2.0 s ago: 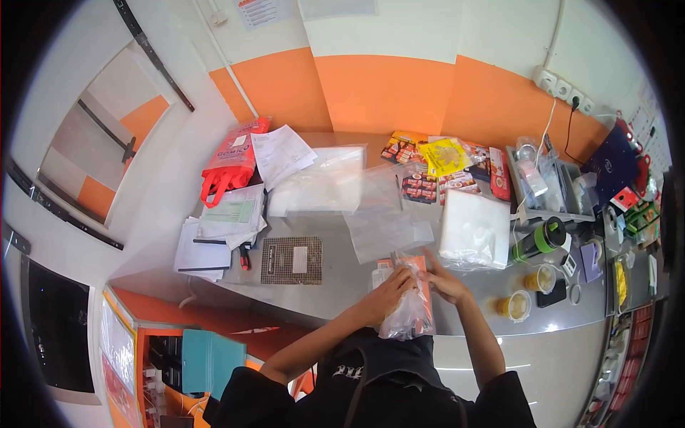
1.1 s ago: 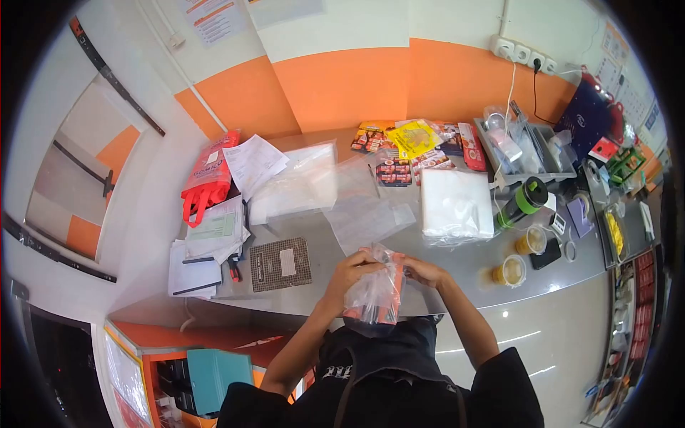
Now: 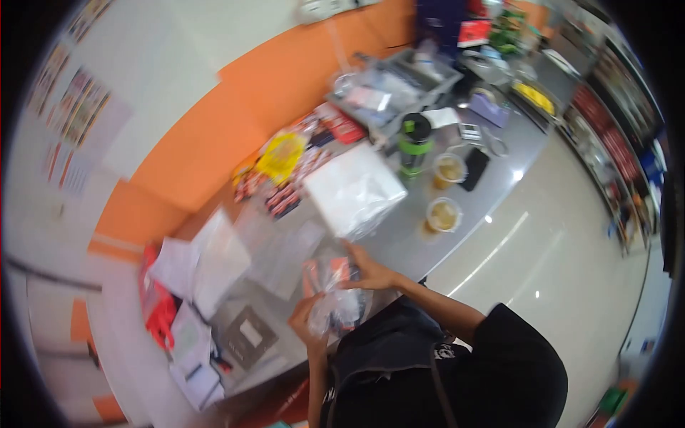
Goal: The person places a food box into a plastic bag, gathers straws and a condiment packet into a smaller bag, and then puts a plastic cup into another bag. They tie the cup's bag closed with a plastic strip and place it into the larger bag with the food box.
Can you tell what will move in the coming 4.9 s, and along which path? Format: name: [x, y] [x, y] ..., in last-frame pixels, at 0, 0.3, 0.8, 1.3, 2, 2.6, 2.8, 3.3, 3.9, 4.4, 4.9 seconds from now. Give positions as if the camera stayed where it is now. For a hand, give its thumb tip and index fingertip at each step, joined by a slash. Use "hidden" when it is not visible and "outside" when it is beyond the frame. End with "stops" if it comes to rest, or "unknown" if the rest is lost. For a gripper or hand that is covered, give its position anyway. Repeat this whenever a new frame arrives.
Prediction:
clear plastic bag with orange food box: [335, 292] [333, 286] [333, 287] [333, 290] [340, 276] [342, 272] [342, 272] [344, 267] hidden hidden hidden
left hand: [328, 306]/[322, 295] [318, 301]/[315, 297] [317, 308]/[292, 319] [312, 300]/[296, 316] [329, 274]/[314, 286] [329, 259]/[314, 269] [329, 257]/[315, 266] [331, 246]/[317, 253] [337, 215]/[324, 220] [333, 216]/[321, 220] [331, 225]/[319, 227]
right hand: [340, 284]/[343, 248] [351, 301]/[354, 273] [515, 105]/[513, 104] [458, 79]/[455, 78] [436, 75]/[435, 75] [441, 78]/[437, 76] [444, 75]/[441, 72] [450, 77]/[450, 78] [431, 80]/[428, 79] [438, 84]/[436, 83] [439, 76]/[437, 76]

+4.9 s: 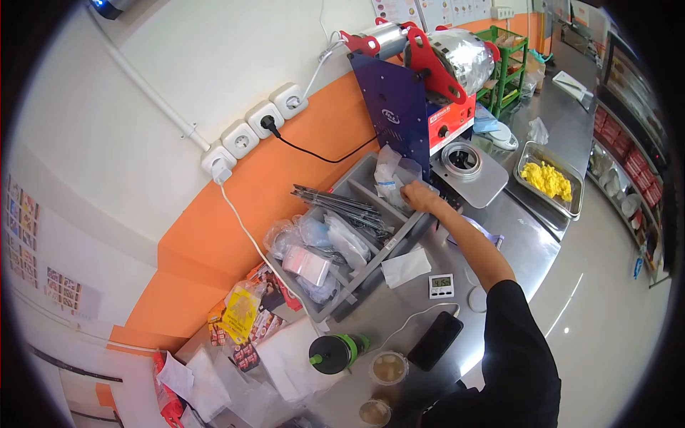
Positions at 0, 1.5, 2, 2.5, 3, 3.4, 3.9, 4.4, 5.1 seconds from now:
left hand: [266, 411]/[258, 410] outside outside stops
right hand: [407, 199]/[404, 198] outside outside outside outside outside outside outside outside

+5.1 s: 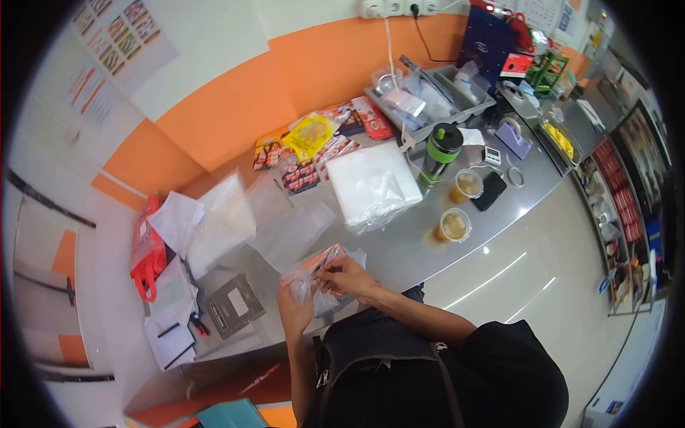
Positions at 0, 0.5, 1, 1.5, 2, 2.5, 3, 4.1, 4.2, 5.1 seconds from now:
clear plastic bag with orange food box: [324, 277] [323, 276] [316, 276] [302, 295] [320, 282] stops
white pack of plastic bags with blue Diamond label: [435, 101] [435, 101] [435, 101] [435, 101] [435, 101] [436, 99] [432, 106] [509, 127] [511, 128] [517, 115]
left hand: [311, 284]/[308, 280] [310, 280]/[302, 284] [305, 281]/[296, 287] [285, 307]/[257, 296] [385, 279]/[346, 283] [412, 250]/[386, 242] [419, 237]/[394, 231] [491, 116]/[510, 117] [490, 119]/[512, 118] [531, 134]/[502, 110]
right hand: [319, 273]/[317, 278] [334, 285]/[334, 287] [332, 285]/[332, 289] [499, 139]/[495, 144] [444, 111]/[448, 99] [442, 101]/[443, 98] [428, 95]/[429, 93] [550, 114]/[540, 106] [556, 113]/[547, 106] [531, 136]/[519, 120]

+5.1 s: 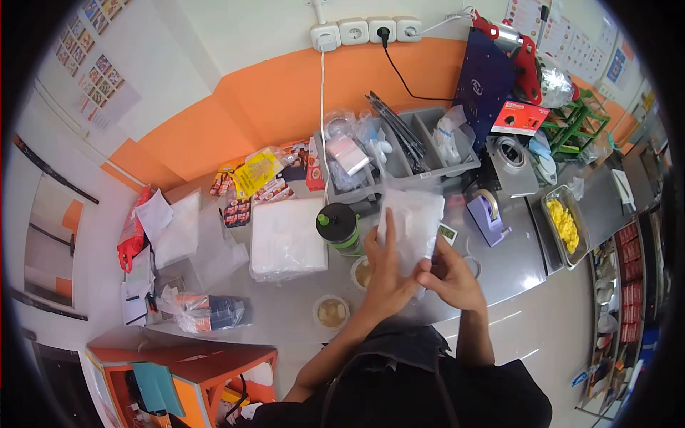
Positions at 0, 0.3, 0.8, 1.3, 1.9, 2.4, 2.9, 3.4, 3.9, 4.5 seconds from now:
white pack of plastic bags with blue Diamond label: [410, 227] [411, 174] [392, 156] stops
clear pack of thin plastic bags: [375, 140] [375, 140] [369, 133] [383, 105] [431, 243] [414, 235] [409, 242] [416, 241] [422, 238] [413, 133]
small clear plastic bag: hidden hidden hidden hidden hidden hidden hidden [469, 233] [493, 233] [533, 205]
left hand: [425, 261]/[386, 215] [370, 281]/[365, 237] [293, 315]/[292, 283] [309, 283]/[325, 257] [401, 228]/[404, 219] [398, 243]/[365, 228] [397, 241]/[368, 229] [400, 241]/[379, 230] [414, 229]/[398, 219] [396, 124]/[383, 120]
right hand: [418, 265]/[419, 232] [422, 179]/[426, 163] [370, 116]/[364, 107] [401, 97]/[397, 90] [503, 267]/[501, 244] [466, 245]/[472, 241] [435, 252]/[434, 242] [460, 232]/[457, 225] [530, 226]/[521, 221] [572, 244]/[573, 234]

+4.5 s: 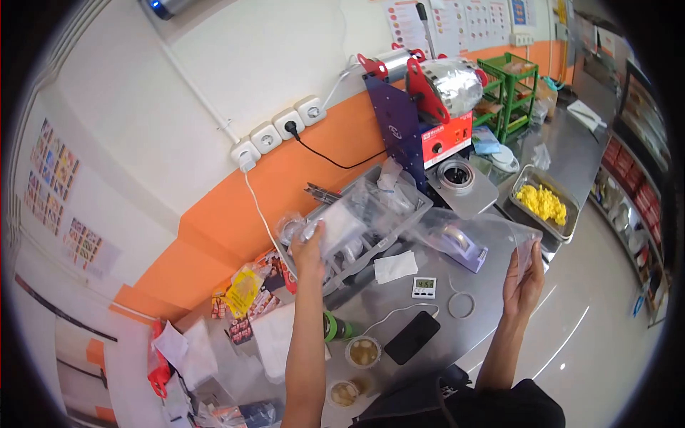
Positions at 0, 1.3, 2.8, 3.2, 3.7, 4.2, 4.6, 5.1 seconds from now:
clear pack of thin plastic bags: [342, 221] [320, 251] stops
small clear plastic bag: [478, 235] [394, 408] outside outside outside outside outside outside
left hand: [322, 222]/[313, 221] outside/[369, 420] outside outside outside outside outside outside
right hand: [538, 248]/[535, 237] [420, 347]/[411, 318] outside outside outside outside outside outside

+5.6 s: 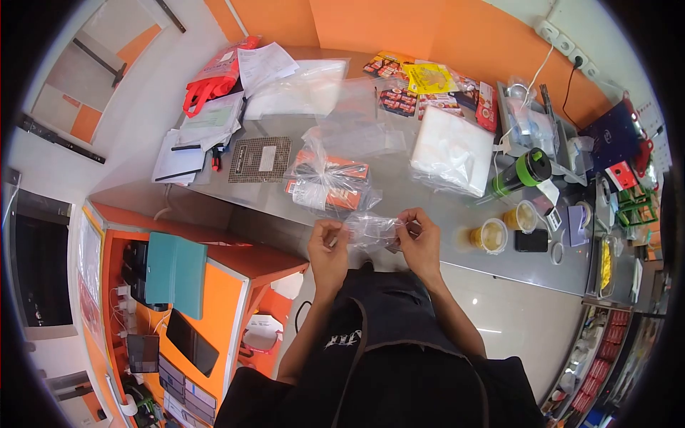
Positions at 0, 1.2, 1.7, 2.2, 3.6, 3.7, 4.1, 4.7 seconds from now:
small clear plastic bag: [371, 231] [360, 246] [352, 227] [402, 229] [421, 241] [423, 243] [430, 240] [411, 230]
left hand: [347, 228]/[343, 226] [347, 226]/[349, 216] [363, 243]/[369, 227] [403, 271]/[398, 258] [398, 222]/[401, 214] [398, 226]/[402, 220] [397, 225]/[400, 219] [378, 223]/[384, 217]
right hand: [395, 229]/[397, 219] [374, 256]/[365, 247] [352, 253]/[345, 244] [410, 227]/[397, 213] [409, 248]/[405, 221] [413, 250]/[407, 221] [418, 235]/[413, 218] [428, 230]/[421, 220]

